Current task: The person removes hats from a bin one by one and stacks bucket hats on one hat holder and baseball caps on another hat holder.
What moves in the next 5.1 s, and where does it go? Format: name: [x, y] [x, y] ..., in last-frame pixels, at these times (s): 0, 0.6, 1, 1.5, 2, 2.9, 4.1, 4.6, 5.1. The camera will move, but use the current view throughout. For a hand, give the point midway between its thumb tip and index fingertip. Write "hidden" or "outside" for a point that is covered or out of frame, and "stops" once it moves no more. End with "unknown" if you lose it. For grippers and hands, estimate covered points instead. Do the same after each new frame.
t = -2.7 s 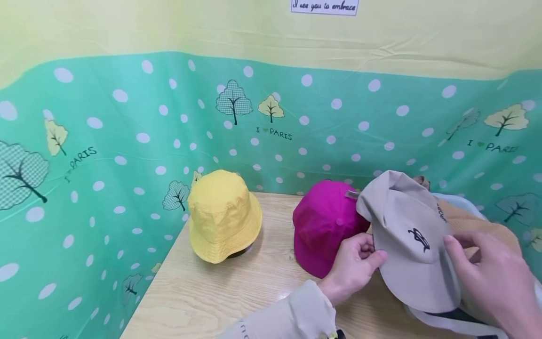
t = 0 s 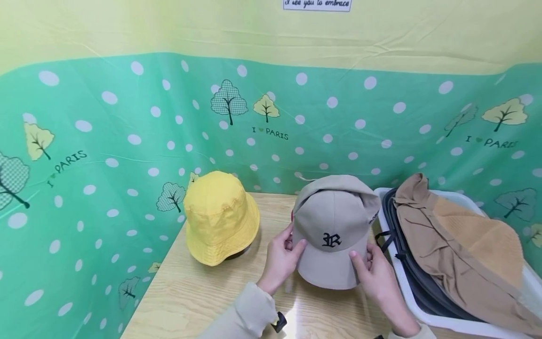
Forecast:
left hand: [299, 232] [299, 238] [299, 242] [298, 231] [299, 240] [298, 245] [330, 276] [361, 282] [396, 295]
right hand: [358, 249] [358, 250] [357, 250] [356, 241] [351, 247] [351, 261] [386, 277] [415, 257] [423, 247]

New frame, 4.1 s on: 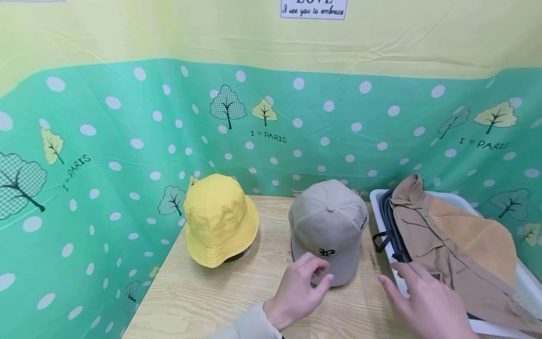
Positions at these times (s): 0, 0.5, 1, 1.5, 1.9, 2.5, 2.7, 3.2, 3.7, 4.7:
tan sun hat with knitted crown: [462, 247] [462, 247] [462, 247] [462, 247] [462, 247] [462, 233] [462, 231] [459, 226] [448, 229] [448, 236]
left hand: [328, 275] [358, 281] [393, 293] [402, 292] [403, 294] [404, 295] [404, 296] [404, 295] [401, 280] [416, 263]
right hand: [383, 275] [411, 255] [418, 246] [409, 247] [411, 250] [419, 252] [421, 252] [428, 243] [428, 260] [425, 275]

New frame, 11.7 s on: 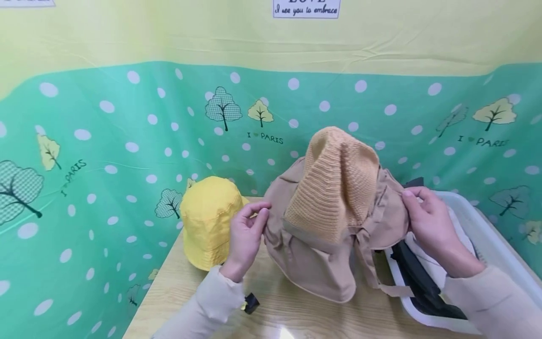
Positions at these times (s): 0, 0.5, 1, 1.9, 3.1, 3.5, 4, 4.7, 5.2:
tan sun hat with knitted crown: [335, 207] [295, 204] [271, 202] [286, 200] [267, 203] [261, 205] [260, 204] [262, 219] [262, 218]
left hand: [266, 208] [233, 207] [210, 207] [221, 208] [207, 206] [203, 211] [209, 211] [212, 225] [207, 218]
right hand: [401, 195] [363, 189] [337, 188] [338, 189] [295, 201] [294, 201] [297, 200] [297, 220] [299, 218]

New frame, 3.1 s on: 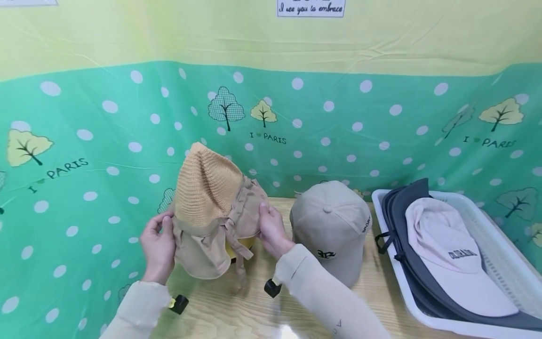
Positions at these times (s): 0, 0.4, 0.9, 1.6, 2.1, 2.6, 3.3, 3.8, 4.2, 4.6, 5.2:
tan sun hat with knitted crown: [213, 209] [211, 212] [211, 210] [220, 225] stops
left hand: [164, 216] [164, 220] [172, 220] [178, 234] [173, 227] [178, 233] [168, 227] [203, 239] [240, 248] [276, 255] [338, 268]
right hand: [255, 205] [255, 205] [259, 204] [264, 225] [267, 222] [269, 224] [264, 247] [278, 260] [309, 262] [335, 264] [373, 243]

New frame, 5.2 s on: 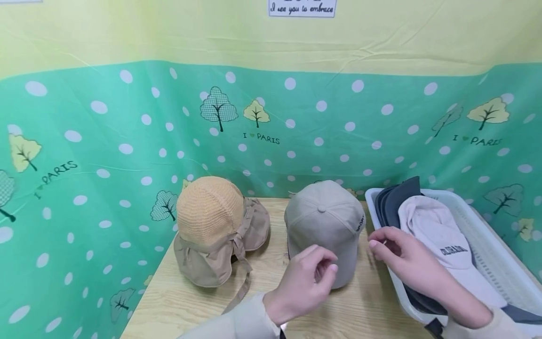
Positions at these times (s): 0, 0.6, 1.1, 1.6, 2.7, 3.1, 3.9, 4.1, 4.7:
pale pink Colorado baseball cap: [444, 243] [444, 243] [444, 243] hidden [447, 241] [440, 233] [427, 223] [416, 228] [412, 238]
left hand: [332, 268] [374, 289] [391, 293] [400, 294] [401, 294] [401, 293] [417, 264] [416, 262] [400, 260]
right hand: [367, 242] [391, 236] [418, 228] unknown

